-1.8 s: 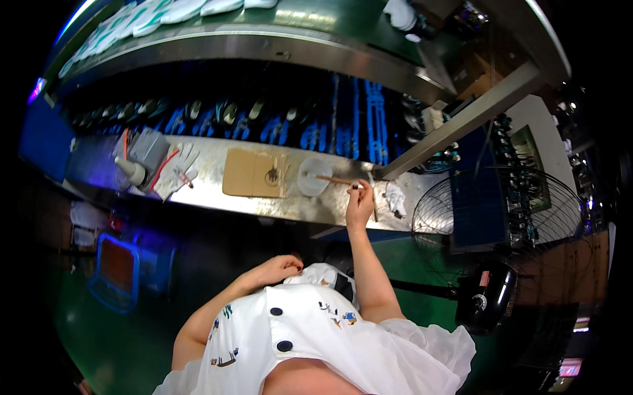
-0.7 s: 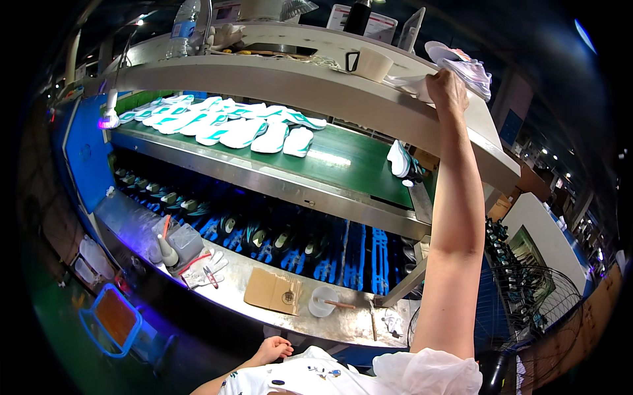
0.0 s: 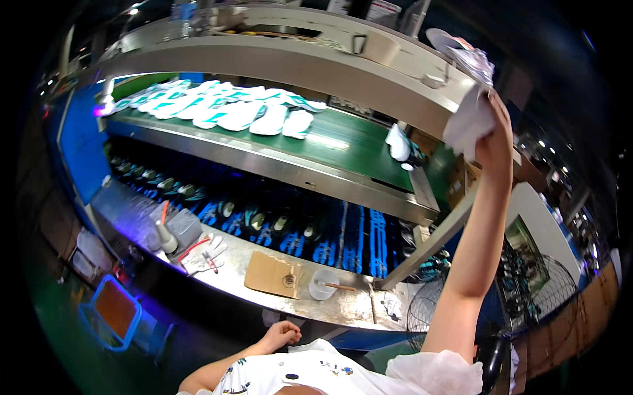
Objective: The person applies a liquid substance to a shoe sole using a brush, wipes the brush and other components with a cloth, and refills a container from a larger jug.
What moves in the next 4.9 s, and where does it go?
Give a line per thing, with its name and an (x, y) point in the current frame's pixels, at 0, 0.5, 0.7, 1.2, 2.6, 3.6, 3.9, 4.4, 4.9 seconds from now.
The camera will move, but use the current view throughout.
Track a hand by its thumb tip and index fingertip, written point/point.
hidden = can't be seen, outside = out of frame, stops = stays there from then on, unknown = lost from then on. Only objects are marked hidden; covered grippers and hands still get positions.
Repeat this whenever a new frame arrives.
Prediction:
white cloth: (469, 123) (286, 301) (264, 299) (278, 311) (323, 266) (325, 277) (327, 281) (328, 287) (327, 288)
left hand: (295, 330)/(299, 329) (269, 297)/(271, 290) (249, 289)/(255, 290) (261, 320)/(266, 320) (305, 266)/(305, 267) (310, 288)/(312, 284) (315, 299)/(317, 293) (316, 302)/(316, 298) (315, 296)/(310, 292)
right hand: (486, 98)/(477, 90) (286, 275)/(290, 275) (281, 260)/(278, 264) (290, 284)/(288, 290) (345, 265)/(345, 262) (348, 277)/(345, 274) (350, 285)/(346, 282) (352, 288)/(350, 288) (351, 282)/(347, 283)

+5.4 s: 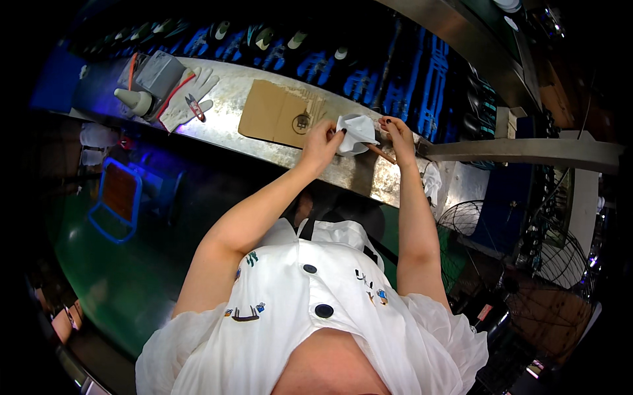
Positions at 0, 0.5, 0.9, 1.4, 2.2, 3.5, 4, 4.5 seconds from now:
white cloth: (356, 131) (305, 110) (280, 169) (230, 268) (278, 276) (272, 262) (278, 266) (271, 260)
clear plastic water bottle: hidden hidden hidden hidden (241, 280) (241, 280) (255, 280) (249, 279)
left hand: (341, 132)/(337, 132) (281, 118)/(283, 121) (262, 155)/(261, 164) (219, 265)/(222, 266) (279, 283)/(284, 283) (284, 277)/(285, 275) (290, 273)/(289, 272) (285, 273)/(285, 272)
right hand: (387, 123)/(383, 119) (419, 148)/(419, 143) (303, 172)/(302, 159) (260, 234)/(258, 232) (265, 248)/(268, 247) (253, 294)/(251, 293) (270, 292)/(270, 291) (262, 291)/(261, 290)

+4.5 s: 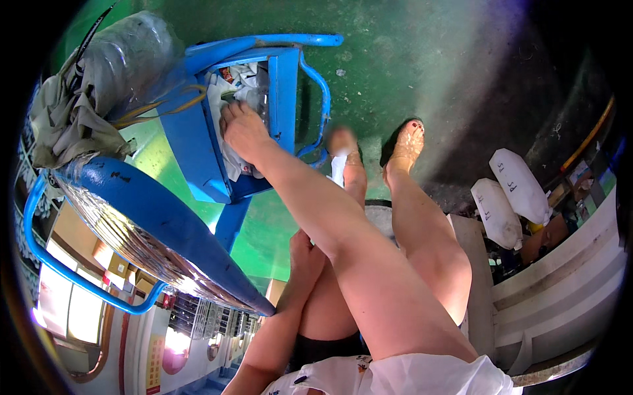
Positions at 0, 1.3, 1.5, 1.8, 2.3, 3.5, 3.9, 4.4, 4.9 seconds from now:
white cloth: (338, 169) (339, 197) (343, 202) (337, 178) (340, 174) (336, 202) hidden hidden hidden
white knit glove with dark red cuff: hidden hidden hidden hidden hidden (352, 116) (308, 178) (304, 247) (325, 245)
black scissors: hidden hidden hidden hidden hidden (319, 151) (364, 199) (296, 149) hidden
clear plastic water bottle: (256, 101) hidden hidden (237, 141) (243, 157) (237, 188) stops
left hand: (324, 234)/(325, 226) (346, 221)/(338, 210) (345, 216)/(336, 205) (342, 219)/(335, 212) (334, 234)/(336, 228) (330, 230)/(332, 223) (291, 206)/(290, 194) (294, 254)/(289, 245) (328, 266)/(321, 250)
right hand: (233, 130)/(231, 120) (235, 139)/(243, 107) (229, 142)/(246, 114) (249, 138)/(246, 119) (255, 136)/(250, 119) (352, 126)/(342, 127) (339, 154)/(327, 155) (293, 174)/(305, 170) (310, 192)/(322, 191)

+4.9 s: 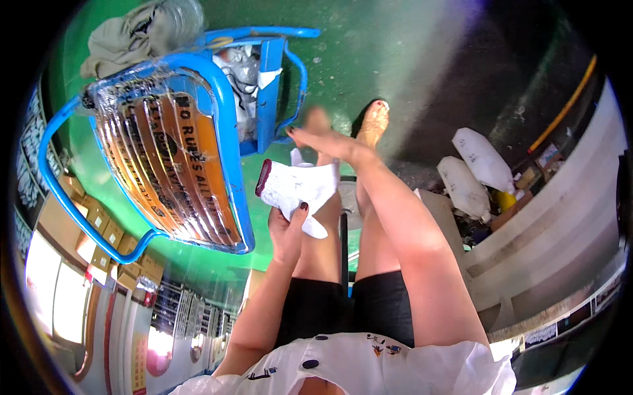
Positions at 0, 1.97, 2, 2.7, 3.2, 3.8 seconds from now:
white knit glove with dark red cuff: (298, 188) outside outside outside outside outside
right hand: (286, 142)/(295, 148) (531, 378)/(520, 361) (529, 390)/(522, 377) unknown

